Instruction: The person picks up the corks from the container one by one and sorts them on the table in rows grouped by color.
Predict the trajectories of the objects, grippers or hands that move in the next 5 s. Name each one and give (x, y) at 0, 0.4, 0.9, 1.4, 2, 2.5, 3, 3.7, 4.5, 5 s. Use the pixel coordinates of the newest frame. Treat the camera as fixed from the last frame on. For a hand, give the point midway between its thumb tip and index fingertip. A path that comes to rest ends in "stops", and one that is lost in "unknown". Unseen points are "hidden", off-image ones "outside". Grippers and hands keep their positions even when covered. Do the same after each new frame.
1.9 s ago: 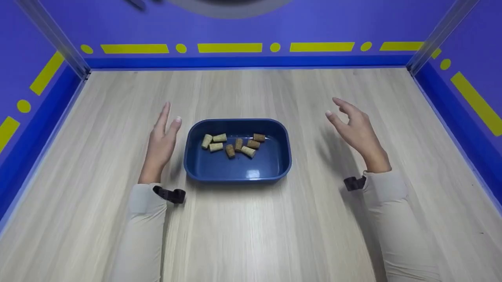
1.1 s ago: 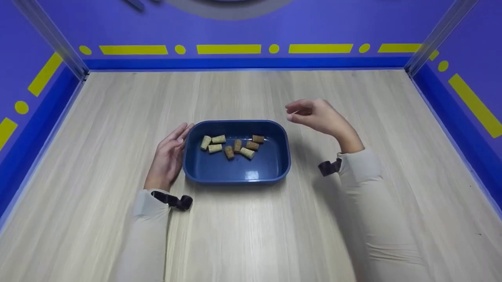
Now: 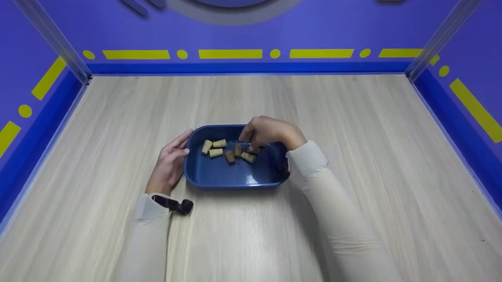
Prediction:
light beige cork: (248, 157) (248, 157) (248, 157) (247, 159) (245, 158) (251, 141) (268, 129) (292, 126) (308, 131) (309, 138)
right hand: (250, 147) (249, 155) (249, 159) (250, 159) (245, 159) (253, 144) (269, 132) (291, 129) (311, 133) (315, 140)

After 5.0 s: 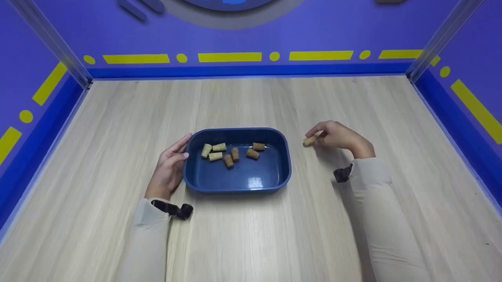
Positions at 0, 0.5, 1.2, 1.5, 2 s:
right hand: (315, 143) (308, 145) (310, 144) (309, 144) (307, 132)

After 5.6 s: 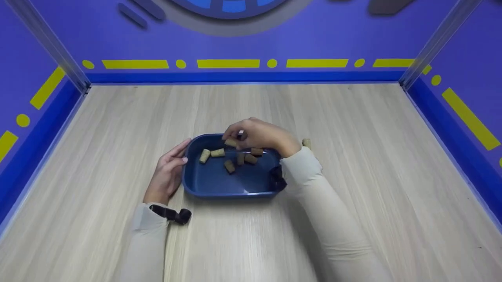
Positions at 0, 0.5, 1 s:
light beige cork: (232, 143) (257, 131) (277, 132)
right hand: (233, 146) (258, 136) (279, 135)

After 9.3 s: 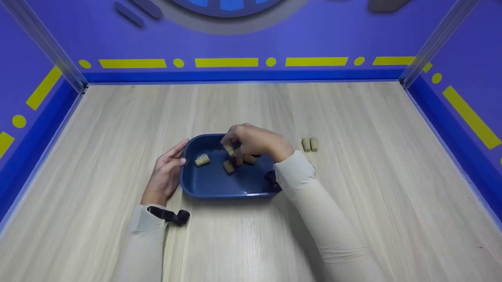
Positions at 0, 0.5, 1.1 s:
light beige cork: (229, 149) (250, 140) (274, 136)
right hand: (234, 152) (254, 144) (276, 138)

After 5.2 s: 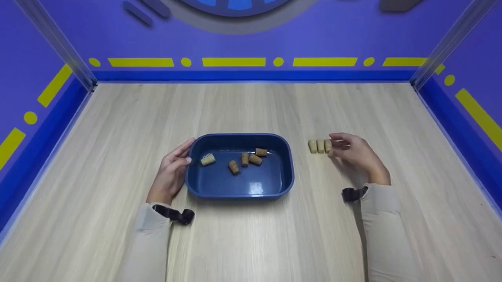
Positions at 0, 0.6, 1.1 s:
right hand: (333, 147) (331, 133) (305, 125)

